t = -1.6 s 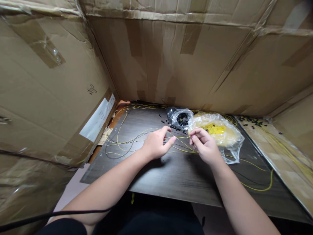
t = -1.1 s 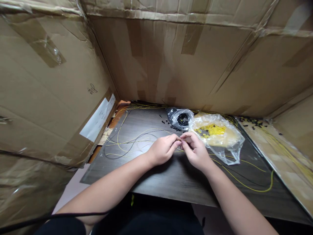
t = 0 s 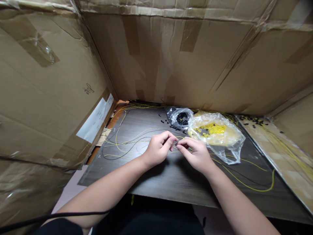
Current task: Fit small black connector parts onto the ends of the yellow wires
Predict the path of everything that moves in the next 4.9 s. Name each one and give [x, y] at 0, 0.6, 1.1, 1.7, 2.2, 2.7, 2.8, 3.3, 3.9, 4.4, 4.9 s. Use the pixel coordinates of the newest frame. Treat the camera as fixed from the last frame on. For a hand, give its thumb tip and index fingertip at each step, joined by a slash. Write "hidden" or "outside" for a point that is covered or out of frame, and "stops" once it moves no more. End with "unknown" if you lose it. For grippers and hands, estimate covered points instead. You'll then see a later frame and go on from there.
left hand: [175, 139]/[176, 144] [175, 138]/[177, 143] [176, 140]/[177, 144] [177, 141]/[177, 145] [178, 143]/[178, 146] [177, 141]/[176, 145] [177, 141]/[176, 145] [179, 146]/[178, 144] [179, 146]/[178, 146] [179, 144]/[178, 147] [179, 143]/[178, 147]
right hand: [178, 147]/[177, 147] [178, 147]/[177, 141] [180, 145]/[179, 148] [186, 143]/[187, 141] [185, 142]/[183, 143] [184, 140]/[181, 146] [184, 140]/[180, 144] [183, 142]/[182, 146] [182, 143]/[181, 147] [185, 142]/[185, 147] [182, 146]/[181, 142]

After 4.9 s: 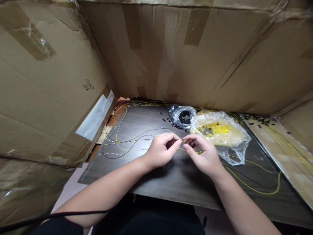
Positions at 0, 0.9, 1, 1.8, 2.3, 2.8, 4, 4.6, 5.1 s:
left hand: [181, 143]/[180, 146] [180, 145]/[180, 149] [180, 146]/[180, 149] [182, 145]/[182, 146] [181, 148]/[182, 146] [182, 148]/[182, 147] [183, 149]/[183, 149] stops
right hand: [184, 145]/[184, 142] [184, 148]/[184, 139] [184, 148]/[183, 145] [186, 146]/[186, 147] [185, 147]/[184, 145] [188, 146]/[187, 150] [186, 151]/[184, 142] [188, 149]/[186, 149] [190, 148]/[189, 151]

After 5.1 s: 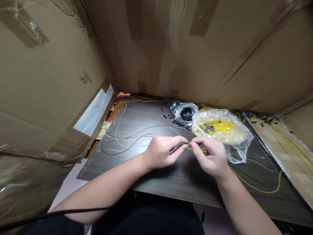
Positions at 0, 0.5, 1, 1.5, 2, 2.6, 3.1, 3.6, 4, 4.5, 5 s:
right hand: [192, 145]/[191, 148] [190, 147]/[189, 149] [188, 148]/[187, 149] [191, 146]/[190, 148] [188, 146]/[187, 137] [189, 143]/[190, 146] [193, 137]/[191, 137] [186, 143]/[186, 144] [188, 143]/[189, 148] [187, 143]/[186, 144] [188, 143]/[188, 148]

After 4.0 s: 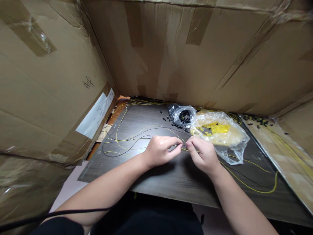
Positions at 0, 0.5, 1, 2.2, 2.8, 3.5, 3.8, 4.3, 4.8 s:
right hand: [187, 145]/[188, 150] [186, 145]/[185, 146] [186, 145]/[187, 150] [186, 145]/[187, 151] [187, 145]/[186, 144] [185, 145]/[185, 147] [185, 145]/[186, 147] [184, 145]/[182, 144] [184, 143]/[183, 145]

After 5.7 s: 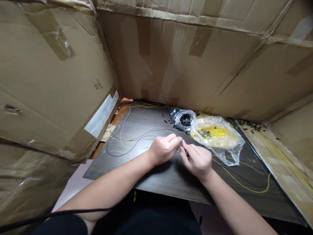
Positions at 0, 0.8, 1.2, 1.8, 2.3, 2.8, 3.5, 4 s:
right hand: [183, 150]/[180, 143] [203, 136]/[203, 137] [204, 134]/[205, 134] [217, 128]/[214, 127] [210, 130]/[208, 128] [204, 130]/[202, 128] [183, 126]/[183, 125] [186, 120]/[184, 120]

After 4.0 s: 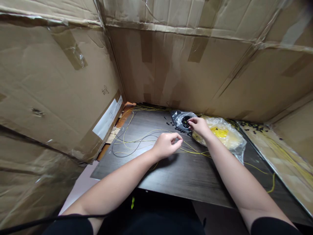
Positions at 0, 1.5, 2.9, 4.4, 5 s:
thin yellow wire: [183, 142] [182, 140] [180, 136] [182, 137] [187, 144]
small black connector: hidden [183, 122] [181, 135] [189, 136] [188, 143]
left hand: [181, 141]/[181, 142] [181, 140]/[181, 142] [179, 139]/[181, 138] [180, 141]/[182, 139] [185, 147]/[185, 146]
right hand: [188, 122]/[186, 122] [183, 124]/[180, 122] [182, 139]/[180, 137] [192, 138]/[188, 136] [189, 145]/[183, 142]

